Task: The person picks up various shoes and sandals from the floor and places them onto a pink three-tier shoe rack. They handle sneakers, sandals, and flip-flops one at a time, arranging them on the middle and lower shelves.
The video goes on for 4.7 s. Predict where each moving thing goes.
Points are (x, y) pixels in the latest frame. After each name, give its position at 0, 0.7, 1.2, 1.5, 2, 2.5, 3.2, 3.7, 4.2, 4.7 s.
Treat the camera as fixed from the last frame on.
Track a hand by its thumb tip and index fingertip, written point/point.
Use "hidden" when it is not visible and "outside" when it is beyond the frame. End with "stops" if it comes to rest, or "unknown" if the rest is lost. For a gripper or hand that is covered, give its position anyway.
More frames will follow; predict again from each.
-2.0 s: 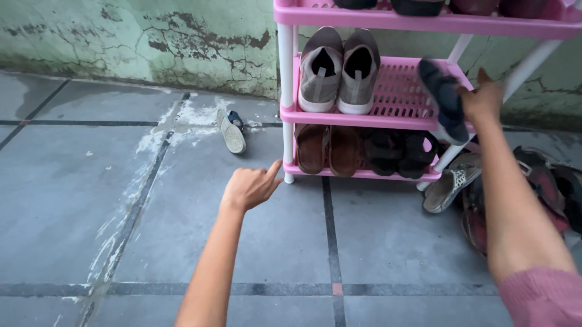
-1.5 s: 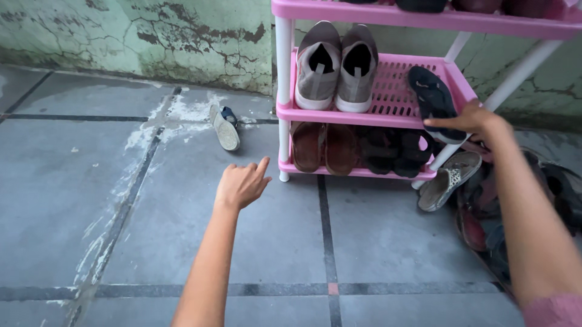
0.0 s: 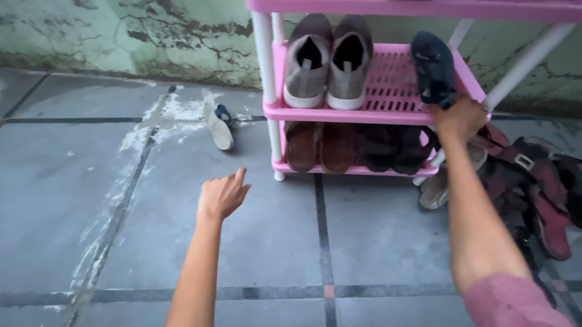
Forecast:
navy blue thong sandal: (219, 126) (219, 126) (219, 126) (219, 126) (219, 126) (214, 124) (195, 136) (198, 137) (194, 133) (209, 129)
left hand: (248, 186)/(240, 172) (247, 155)/(238, 155) (237, 158)/(230, 153) (232, 156)/(223, 151) (242, 169)/(240, 151) (226, 153)/(229, 149) (207, 164)/(198, 152) (214, 160)/(201, 153) (203, 147)/(198, 146) (187, 124)/(187, 115)
right hand: (427, 106)/(452, 106) (424, 110)/(447, 103) (426, 108)/(448, 104) (425, 110)/(450, 102) (426, 110)/(446, 107) (428, 110)/(450, 106) (451, 123)/(461, 115) (471, 135)/(448, 118) (440, 118)/(461, 115) (416, 109)/(431, 117)

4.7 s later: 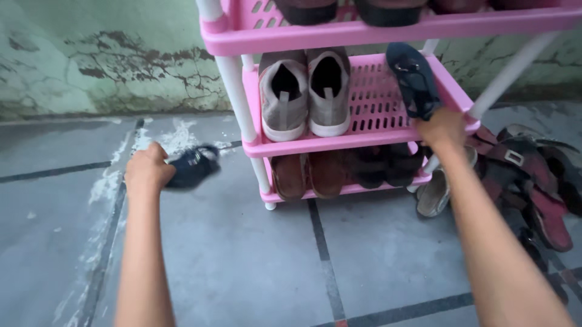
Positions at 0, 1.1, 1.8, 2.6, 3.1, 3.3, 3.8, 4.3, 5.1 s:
navy blue thong sandal: (189, 167) (391, 126) (378, 89) (381, 81) (390, 78) stops
left hand: (163, 168)/(162, 157) (392, 99)/(404, 95) (394, 122)/(370, 125) (372, 124)/(370, 126) (385, 125)/(377, 132) (391, 129)/(381, 123) (446, 139)/(444, 126) (429, 141)/(431, 126) (448, 147)/(457, 126)
right hand: (412, 121)/(429, 127) (394, 133)/(400, 134) (379, 78)/(387, 51) (404, 88)/(406, 84) (425, 109)/(424, 103) (447, 130)/(444, 123) (462, 139)/(464, 138) (472, 145)/(472, 144) (497, 163)/(517, 129)

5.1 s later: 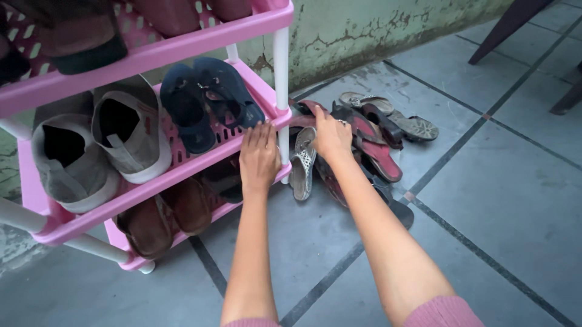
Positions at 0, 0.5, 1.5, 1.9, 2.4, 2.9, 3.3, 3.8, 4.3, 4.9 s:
maroon sandal with square buckle: (344, 123) (344, 123) (344, 123) (344, 123) (344, 123) (344, 123) (339, 135) (336, 151) (292, 224) (291, 247)
left hand: (273, 144)/(271, 124) (262, 186)/(261, 172) (259, 211)/(262, 195) (253, 193)/(259, 178) (258, 181)/(260, 175) (280, 186)/(281, 184) (268, 188)/(269, 186) (293, 167)/(289, 165) (279, 223)/(276, 215) (281, 251)/(277, 248)
right hand: (319, 139)/(320, 108) (327, 174)/(331, 167) (324, 175)/(326, 167) (329, 172)/(330, 163) (350, 167)/(347, 140) (346, 174)/(349, 146) (353, 140)/(352, 136) (333, 130)/(338, 126) (302, 209)/(302, 200) (296, 261)/(318, 252)

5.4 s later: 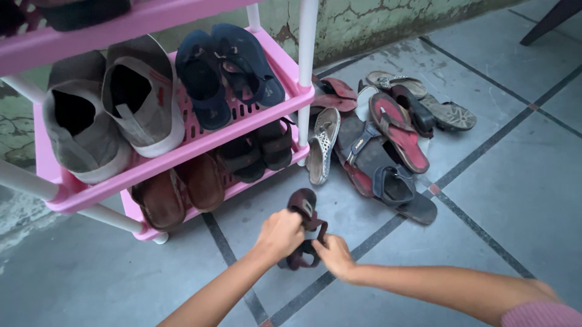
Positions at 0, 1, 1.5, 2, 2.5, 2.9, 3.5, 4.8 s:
maroon sandal with square buckle: (303, 229) (191, 203) (163, 196) (157, 198) (156, 195) stops
left hand: (299, 227)/(296, 227) (166, 225)/(164, 221) (135, 192)/(129, 188) (132, 196)/(125, 187) (137, 203)/(133, 202) (133, 197)/(127, 189) (172, 211)/(132, 192) (260, 238)/(258, 207)
right hand: (313, 240)/(317, 248) (218, 221)/(220, 207) (211, 227)/(212, 221) (239, 222)/(239, 216) (250, 223)/(252, 220) (254, 222)/(258, 222) (270, 224)/(274, 224) (404, 156)/(402, 143)

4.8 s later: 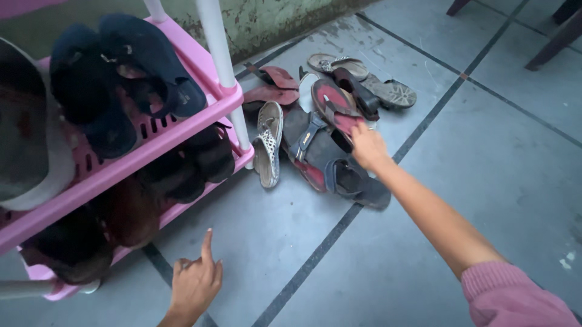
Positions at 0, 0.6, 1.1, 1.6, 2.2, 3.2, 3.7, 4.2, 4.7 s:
maroon sandal with square buckle: (357, 93) (357, 93) (361, 85) (370, 75) (274, 148) (285, 188) (286, 191) (276, 193) (251, 247)
left hand: (217, 265)/(208, 231) (244, 249)/(235, 226) (246, 240)/(240, 217) (242, 244)/(238, 224) (269, 204)/(265, 203) (275, 229)/(261, 220) (285, 218)/(276, 213) (267, 215)/(266, 215) (231, 269)/(229, 265)
right hand: (358, 145)/(354, 132) (363, 125)/(360, 109) (369, 104)/(371, 96) (388, 65)/(389, 68) (289, 159)/(298, 163) (304, 234)/(312, 221) (294, 229)/(305, 215) (300, 232)/(298, 219) (280, 264)/(278, 257)

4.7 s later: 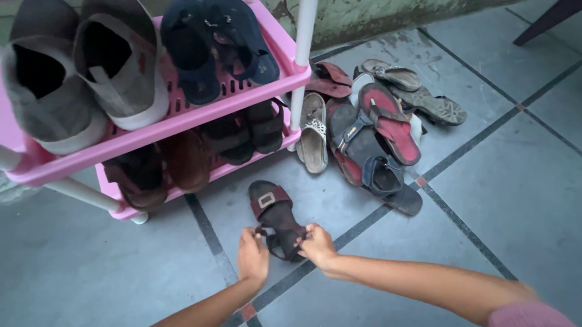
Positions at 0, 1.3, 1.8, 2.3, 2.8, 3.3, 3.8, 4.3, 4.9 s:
maroon sandal with square buckle: (277, 220) (260, 234) (188, 172) (178, 156) stops
left hand: (257, 234)/(255, 231) (251, 264)/(253, 252) (173, 205)/(176, 181) (152, 160)/(130, 154) (224, 204)/(216, 188) (266, 221)/(269, 184) (271, 229)/(285, 206) (251, 193)/(256, 173) (229, 219)/(233, 205)
right hand: (301, 241)/(300, 235) (292, 253)/(278, 236) (223, 186)/(207, 165) (209, 156)/(198, 134) (255, 197)/(230, 178) (259, 211)/(240, 196) (278, 229)/(274, 223) (290, 195)/(276, 185) (360, 175)/(369, 171)

